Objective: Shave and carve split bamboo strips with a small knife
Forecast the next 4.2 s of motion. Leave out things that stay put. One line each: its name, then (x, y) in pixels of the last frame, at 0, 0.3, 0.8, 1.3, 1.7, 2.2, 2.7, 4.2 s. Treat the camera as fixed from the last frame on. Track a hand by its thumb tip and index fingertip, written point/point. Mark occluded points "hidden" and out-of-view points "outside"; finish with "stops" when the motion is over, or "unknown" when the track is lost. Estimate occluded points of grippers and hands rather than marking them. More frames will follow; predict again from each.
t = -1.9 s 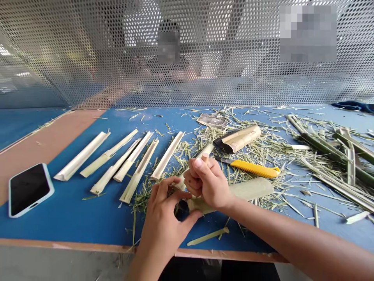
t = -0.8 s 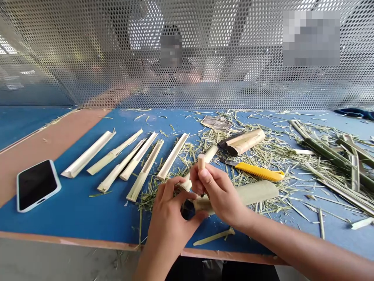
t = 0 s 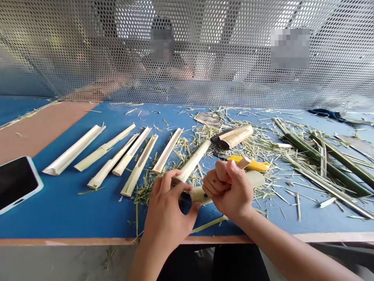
small wooden-handled carving knife: (229, 174) (229, 178) (232, 185) (238, 176) (237, 163) (229, 181) (228, 182) (232, 186)
right hand: (230, 159)/(228, 185) (226, 166)/(227, 190) (223, 179)/(227, 203) (231, 163)/(236, 187) (235, 154)/(227, 171) (226, 174)/(228, 194) (223, 173)/(227, 196) (243, 180)/(231, 192)

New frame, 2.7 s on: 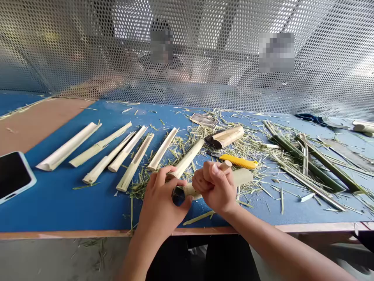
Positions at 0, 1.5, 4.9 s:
right hand: (211, 165)/(216, 187) (225, 167)/(217, 181) (225, 174)/(231, 186)

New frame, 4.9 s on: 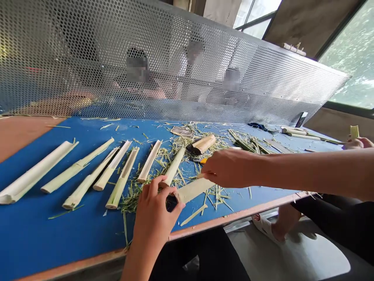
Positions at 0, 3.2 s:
left hand: (178, 200)/(177, 192) (178, 191)/(173, 186)
right hand: (208, 173)/(214, 182) (216, 163)/(215, 168)

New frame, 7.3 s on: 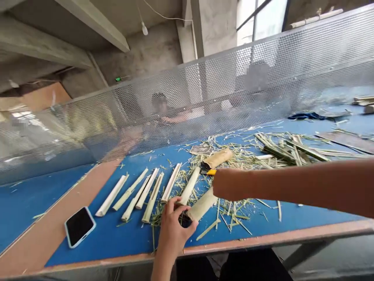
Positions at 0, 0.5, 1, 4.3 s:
left hand: (193, 219)/(191, 210) (190, 214)/(190, 206) (192, 214)/(190, 205) (196, 210)/(191, 204)

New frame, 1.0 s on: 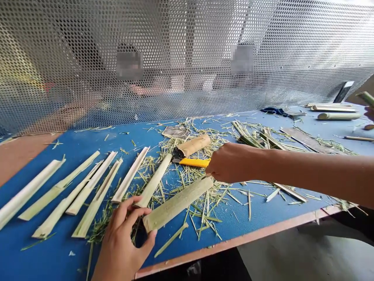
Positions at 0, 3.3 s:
left hand: (149, 226)/(149, 213) (156, 221)/(150, 211)

